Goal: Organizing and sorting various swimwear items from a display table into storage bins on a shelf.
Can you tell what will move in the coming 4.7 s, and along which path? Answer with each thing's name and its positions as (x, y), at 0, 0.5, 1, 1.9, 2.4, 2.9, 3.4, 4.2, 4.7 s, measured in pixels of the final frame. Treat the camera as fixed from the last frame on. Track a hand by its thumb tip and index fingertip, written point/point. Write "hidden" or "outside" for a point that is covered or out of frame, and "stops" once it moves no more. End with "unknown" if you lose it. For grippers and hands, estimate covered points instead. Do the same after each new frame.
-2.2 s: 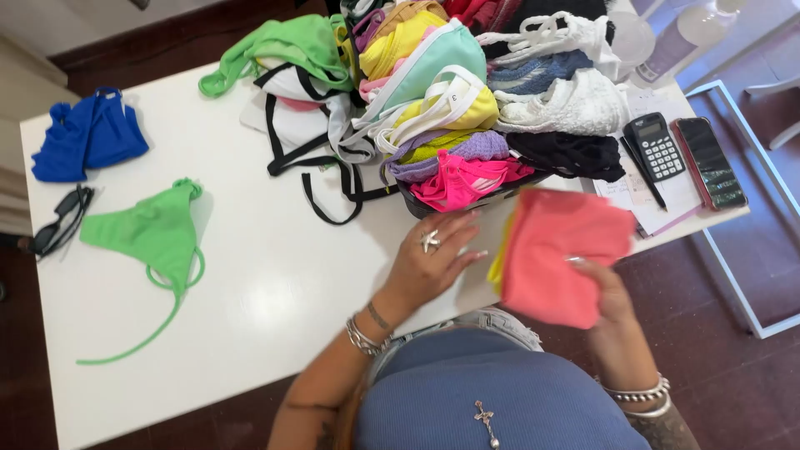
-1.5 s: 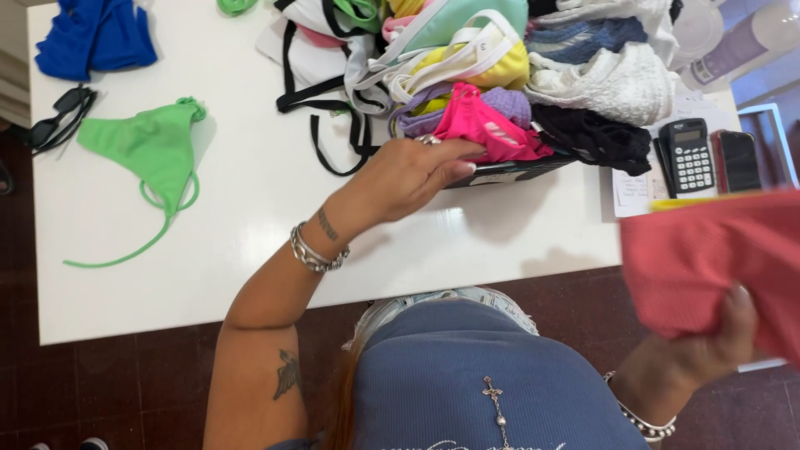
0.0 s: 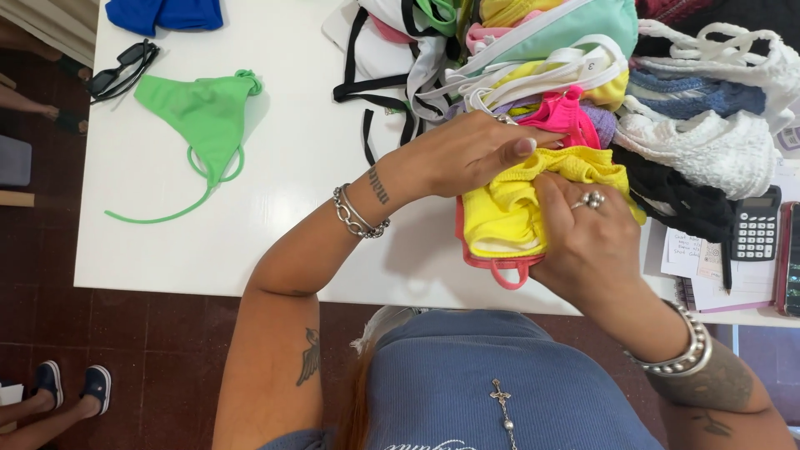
folded coral and yellow swimwear bundle: (531, 212) (529, 203) (529, 208) (526, 193) (513, 184) (539, 177) (553, 171) stops
left hand: (520, 140)/(563, 143) (535, 142)/(544, 99) (522, 94)/(535, 104) (482, 133)/(514, 107) (499, 194)/(486, 164) (498, 197)/(489, 149) (425, 241)/(399, 199) (274, 273)/(271, 266) (279, 270)/(280, 256)
right hand: (529, 214)/(535, 178) (520, 235)/(536, 178) (524, 242)/(524, 177) (559, 224)/(548, 145) (578, 183)/(542, 154) (620, 209)/(614, 215) (465, 265)/(482, 267) (295, 292)/(290, 286) (290, 243)/(275, 219)

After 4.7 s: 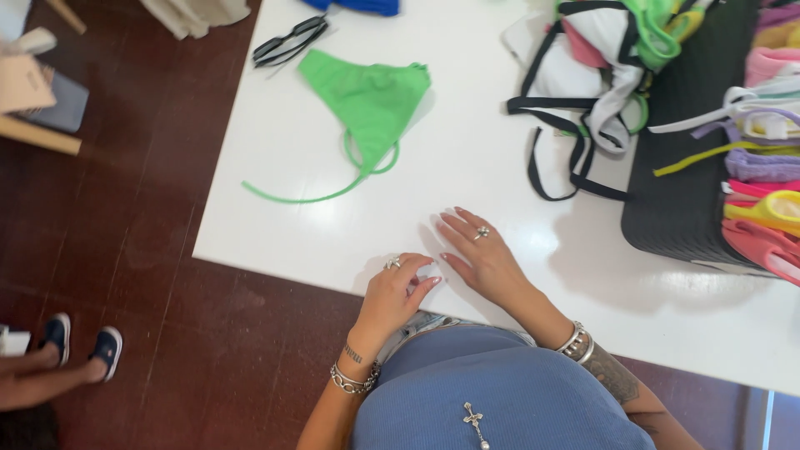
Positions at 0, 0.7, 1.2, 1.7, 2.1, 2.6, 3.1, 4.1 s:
green bikini bottom with adjustable straps: (654, 27) (654, 27) (615, 15) (468, 176) (440, 239) (447, 251) (456, 262) (457, 180)
left hand: (435, 281)/(432, 265) (435, 257)/(434, 250) (435, 261)/(435, 253) (427, 243)/(426, 234) (418, 217)/(418, 197) (412, 235)/(409, 255) (406, 257)/(407, 260) (299, 174)/(295, 158)
right hand: (444, 253)/(438, 226) (592, 59)/(644, 24) (577, 98)/(594, 66) (472, 248)/(458, 224) (459, 211)/(453, 175) (475, 225)/(488, 242) (494, 241)/(496, 245) (605, 133)/(614, 111)

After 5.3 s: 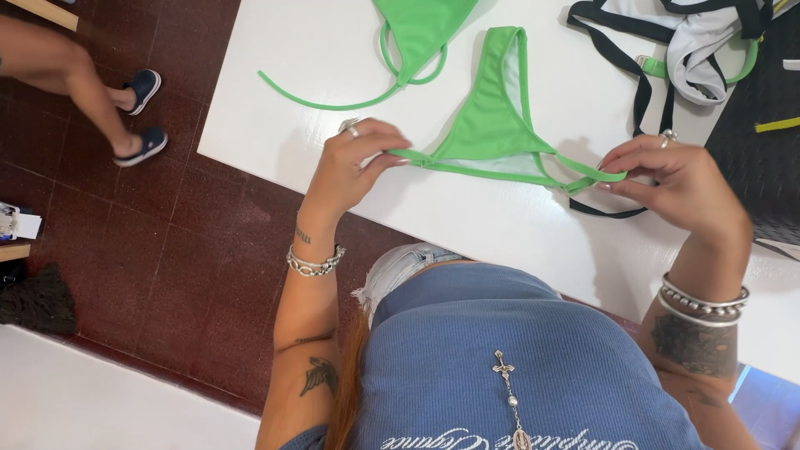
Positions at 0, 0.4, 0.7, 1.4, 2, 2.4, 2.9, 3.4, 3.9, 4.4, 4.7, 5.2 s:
green bikini bottom with adjustable straps: (494, 125) (491, 125) (494, 118) (485, 134) (480, 135) (531, 141) (535, 131) (546, 134) stops
left hand: (405, 156)/(410, 145) (506, 143)/(511, 122) (507, 157)/(514, 146) (486, 142)/(455, 96) (468, 150)/(452, 105) (486, 121)/(473, 79) (521, 151)/(513, 98) (491, 149)/(482, 119) (487, 142)/(492, 125) (484, 143)/(489, 130) (486, 147)/(489, 132) outside
right hand: (607, 190)/(603, 174) (497, 126)/(497, 122) (496, 108)/(484, 111) (488, 162)/(482, 150) (459, 191)/(477, 157) (548, 112)/(535, 102) (542, 109)/(540, 87) outside outside outside outside outside

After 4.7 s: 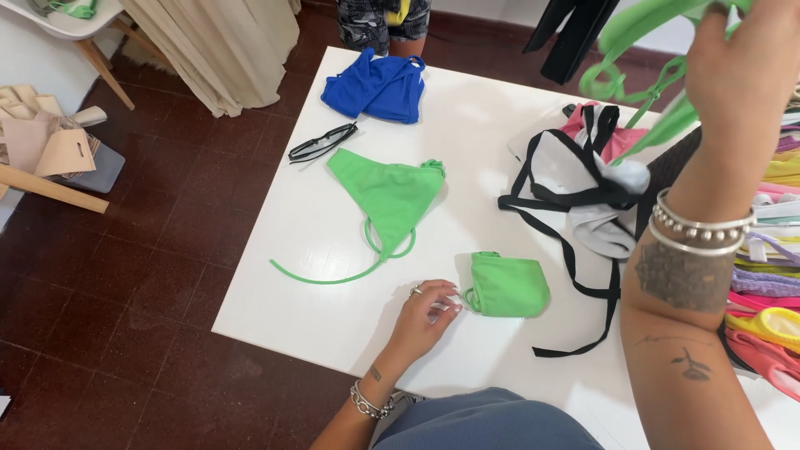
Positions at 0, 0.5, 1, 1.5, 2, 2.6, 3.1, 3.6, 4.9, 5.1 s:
green padded bikini top: (650, 37) (471, 218) (528, 211) (549, 283) (476, 272) (413, 268) (448, 323) (435, 368) outside (387, 444)
left hand: (458, 309)/(458, 295) (460, 220)/(422, 191) (409, 214)/(385, 191) (385, 209)/(345, 240) (431, 240)/(444, 266) (427, 271)/(430, 233) (409, 333)/(412, 260) (422, 365)/(418, 341) (434, 439)/(445, 393) (341, 404)/(335, 351)
right hand: (722, 7)/outside (442, 239)/(477, 209) (619, 151)/(619, 139) (645, 136)/(665, 182) (515, 239)/(528, 238) (491, 268)/(481, 279) (487, 256)/(483, 225) (465, 278)/(469, 257) (476, 385)/(411, 338) outside/(444, 425)

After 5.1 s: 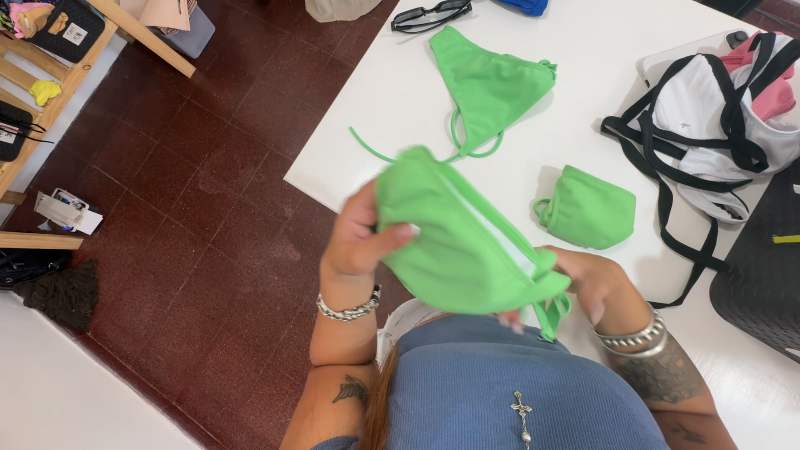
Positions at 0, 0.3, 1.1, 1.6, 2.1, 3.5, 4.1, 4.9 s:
green padded bikini top: (460, 244) (463, 259) (537, 262) (604, 195) (586, 197) (568, 205) stops
white bikini bottom with black waistband: (715, 200) (715, 200) (715, 200) (715, 200) (715, 200) (723, 171) outside (558, 100)
left hand: (405, 229)/(413, 178) (394, 273)/(399, 274) (546, 252)/(573, 224) (598, 214)/(608, 160) (580, 240)/(587, 176) (552, 250)/(562, 196) (585, 218)/(595, 154) (441, 78)/(447, 32)
right hand: (603, 326)/(491, 288) (607, 254)/(566, 224) (628, 251)/(535, 226) (603, 179)/(620, 170) (607, 182)/(608, 183) (725, 125)/(785, 85) outside (646, 72)/(634, 20)

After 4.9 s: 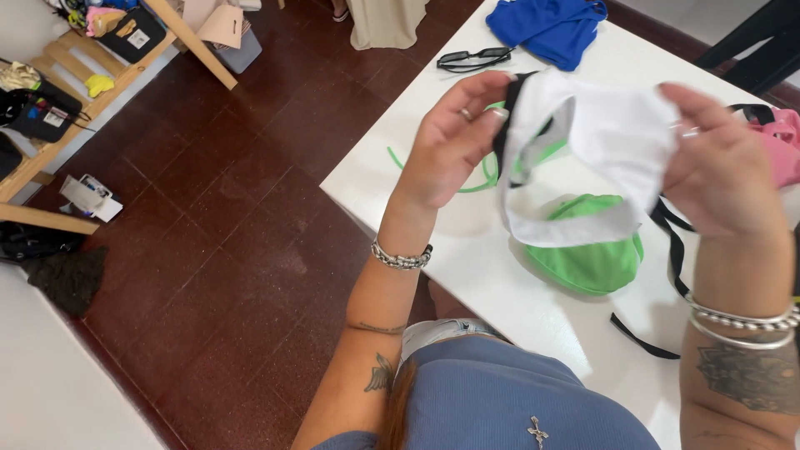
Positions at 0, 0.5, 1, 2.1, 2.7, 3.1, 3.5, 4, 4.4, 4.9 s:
white bikini bottom with black waistband: (594, 150) (576, 165) (581, 154) (553, 159) (558, 180) (564, 193) (555, 182) (558, 228) (560, 241) (532, 250)
left hand: (495, 117)/(505, 80) (551, 131)/(573, 98) (508, 147)/(515, 133) (461, 145)/(474, 142) (482, 146)/(518, 158) (509, 166)/(545, 166) (484, 188)/(487, 192) (489, 257)/(495, 236) (496, 273)/(506, 262) (443, 277)/(441, 247)
right hand: (676, 135)/(666, 91) (625, 120)/(591, 120) (766, 47)/(716, 71) (665, 118)/(659, 136) (666, 141)/(601, 127) (662, 148)/(589, 134) (635, 178)/(609, 162) (635, 244)/(627, 261) (628, 274)/(646, 245) (658, 309)/(675, 245)

